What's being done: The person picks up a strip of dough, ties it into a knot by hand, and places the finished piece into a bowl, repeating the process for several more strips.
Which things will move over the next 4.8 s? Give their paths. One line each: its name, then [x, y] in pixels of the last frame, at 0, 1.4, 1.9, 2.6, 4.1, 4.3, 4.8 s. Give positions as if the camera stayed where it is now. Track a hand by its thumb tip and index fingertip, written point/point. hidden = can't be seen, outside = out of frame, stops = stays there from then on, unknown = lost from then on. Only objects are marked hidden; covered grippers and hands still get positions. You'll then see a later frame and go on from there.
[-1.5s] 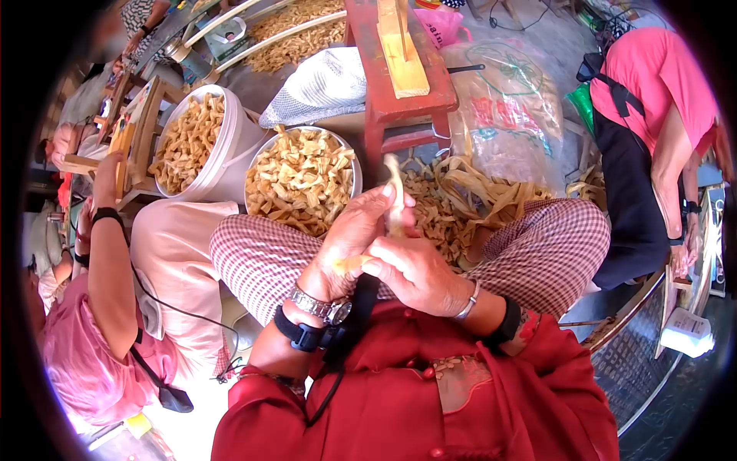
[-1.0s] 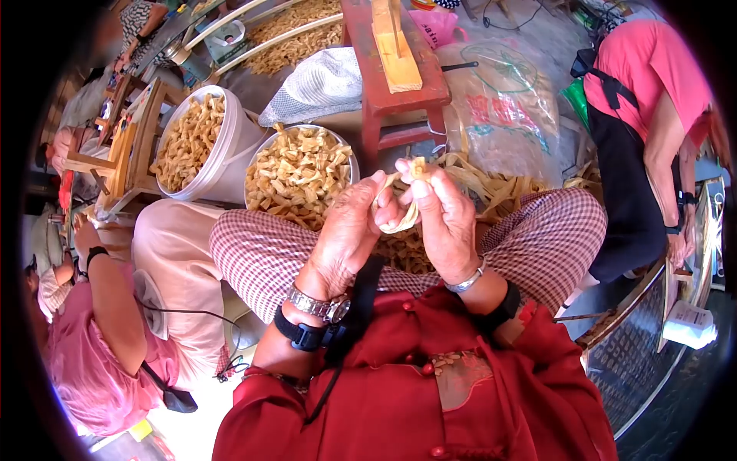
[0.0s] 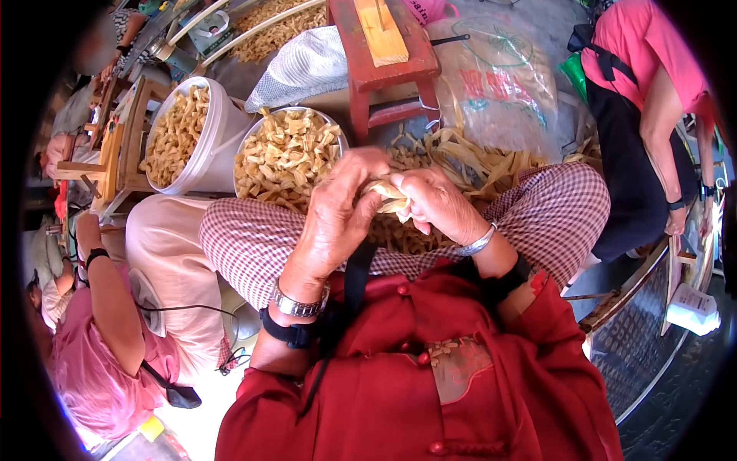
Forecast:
pale yellow dough strip: [390, 198] [393, 187] [391, 186] [376, 186] [328, 30] [343, 78] [379, 156]
left hand: [380, 189]/[384, 179] [394, 164]/[398, 150] [347, 148]/[395, 156] [365, 168]/[369, 171] [336, 24]/[337, 30] [355, 68]/[354, 78] [395, 157]/[389, 162]
right hand: [399, 176]/[395, 204] [410, 160]/[395, 175] [443, 165]/[433, 172] [409, 198]/[416, 194] [456, 29]/[454, 29] [447, 13]/[449, 11] [480, 156]/[478, 159]

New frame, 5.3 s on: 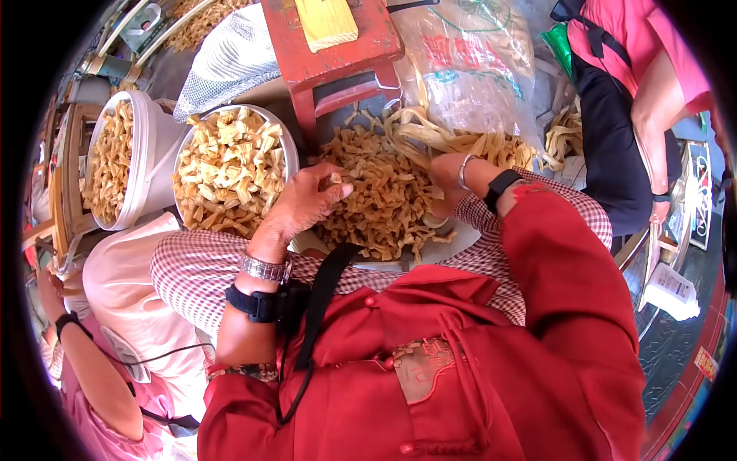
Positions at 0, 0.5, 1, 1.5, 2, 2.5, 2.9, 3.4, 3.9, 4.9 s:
long pale yellow dough strip: hidden [441, 170] [409, 151] [456, 172] [482, 137] [435, 136] [416, 196] [398, 189] [393, 171] [348, 154]
left hand: [349, 186]/[340, 182] [378, 167]/[392, 185] [394, 205]/[403, 214] [380, 205]/[379, 220] [337, 171]/[333, 179] [370, 143]/[400, 164] [389, 185]/[396, 207] [382, 175]/[377, 161] [420, 184]/[429, 125] [268, 84]/[355, 115]
right hand: [442, 200]/[448, 190] [386, 239]/[389, 232] [494, 109]/[443, 99] [547, 106]/[519, 104] [607, 115]/[589, 104] [479, 168]/[425, 168] [447, 152]/[417, 148] [399, 171]/[395, 186] [424, 136]/[387, 139] [411, 158]/[388, 175]

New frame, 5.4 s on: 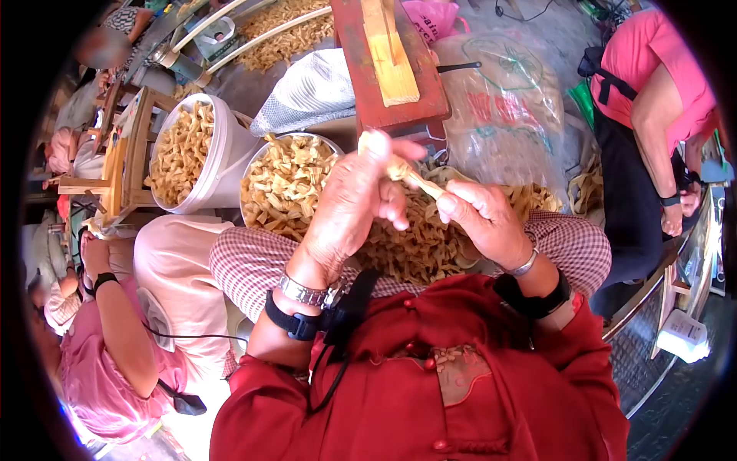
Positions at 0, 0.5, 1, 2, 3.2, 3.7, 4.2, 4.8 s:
long pale yellow dough strip: [412, 176] [403, 153] [394, 24] [409, 187] [400, 266] [419, 267] [417, 256] [406, 212]
left hand: [385, 137]/[419, 159] [369, 125]/[375, 129] [370, 17]/[372, 26] [388, 180]/[396, 175] [393, 258]/[392, 247] [434, 270]/[442, 222] [397, 217]/[437, 235] [392, 195]/[400, 203]
right hand: [441, 200]/[449, 214] [451, 169]/[464, 182] [433, 33]/[446, 39] [379, 267]/[388, 258] [408, 252]/[406, 249] [427, 251]/[420, 238] [454, 229]/[454, 239] [427, 233]/[432, 226]

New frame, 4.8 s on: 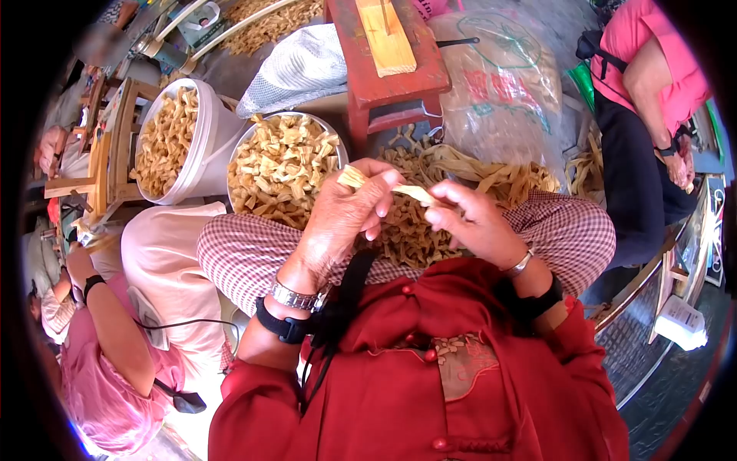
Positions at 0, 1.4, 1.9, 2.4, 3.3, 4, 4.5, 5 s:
long pale yellow dough strip: [405, 190] [409, 195] [382, 209] [395, 239] [419, 250] [402, 203] [396, 203] [386, 95]
left hand: [391, 171]/[399, 181] [394, 169]/[403, 193] [377, 215]/[378, 208] [391, 218]/[373, 209] [409, 203]/[451, 210] [330, 154]/[380, 175] [389, 183]/[396, 191] [357, 81]/[361, 83]
right hand: [429, 212]/[433, 205] [335, 263]/[347, 252] [396, 205]/[396, 196] [388, 216]/[392, 207] [441, 224]/[450, 182] [459, 217]/[465, 215] [407, 214]/[414, 221] [425, 107]/[439, 116]

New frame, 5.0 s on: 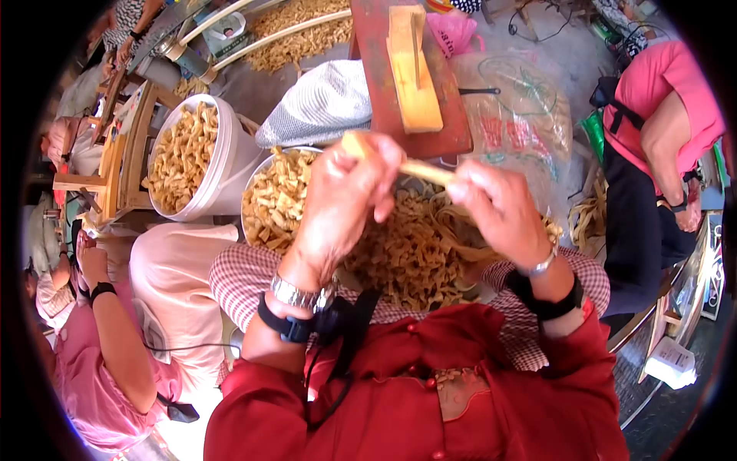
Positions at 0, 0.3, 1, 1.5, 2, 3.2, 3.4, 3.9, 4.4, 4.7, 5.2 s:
long pale yellow dough strip: [417, 169] [427, 57] [378, 242] [439, 248] [426, 300] [432, 295] [440, 279] [418, 259] [431, 73] [431, 86] [478, 91]
left hand: [391, 152]/[394, 153] [401, 40]/[406, 48] [402, 207]/[390, 193] [426, 248]/[429, 261] [419, 292]/[416, 279] [423, 258]/[460, 277] [401, 241]/[446, 259] [405, 235]/[403, 239] [405, 56]/[403, 62] [397, 69]/[393, 82] [405, 138]/[396, 164]
right hand: [452, 186]/[463, 192] [465, 68]/[476, 73] [400, 246]/[407, 239] [376, 354]/[378, 344] [437, 273]/[427, 282] [491, 266]/[476, 268] [494, 273]/[490, 277] [438, 277]/[441, 282] [473, 88]/[480, 92] [459, 95]/[464, 98] [482, 106]/[484, 106]

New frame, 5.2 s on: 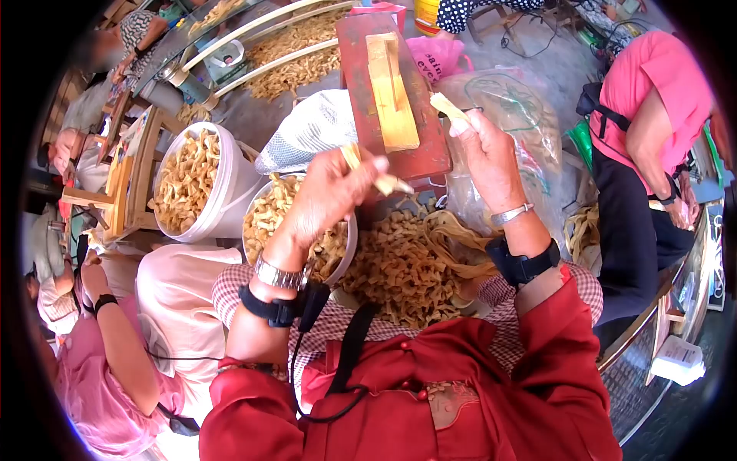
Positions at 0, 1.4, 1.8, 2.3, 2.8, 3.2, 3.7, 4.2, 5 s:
long pale yellow dough strip: [451, 112] [434, 159] [429, 282] [389, 322] [399, 318] [405, 319] [422, 306] [415, 316] [409, 276]
left hand: [382, 162]/[377, 185] [390, 165]/[392, 167] [437, 250]/[451, 270] [386, 285]/[392, 279] [411, 322]/[405, 317] [396, 309]/[395, 285] [439, 319]/[445, 271] [407, 281]/[444, 291] [404, 264]/[406, 270]
right hand: [455, 126]/[458, 126] [444, 177]/[437, 172] [375, 332]/[384, 328] [417, 336]/[415, 327] [413, 296]/[404, 301] [415, 321]/[417, 295] [441, 293]/[418, 291] [458, 294]/[438, 286] [436, 290]/[431, 280]

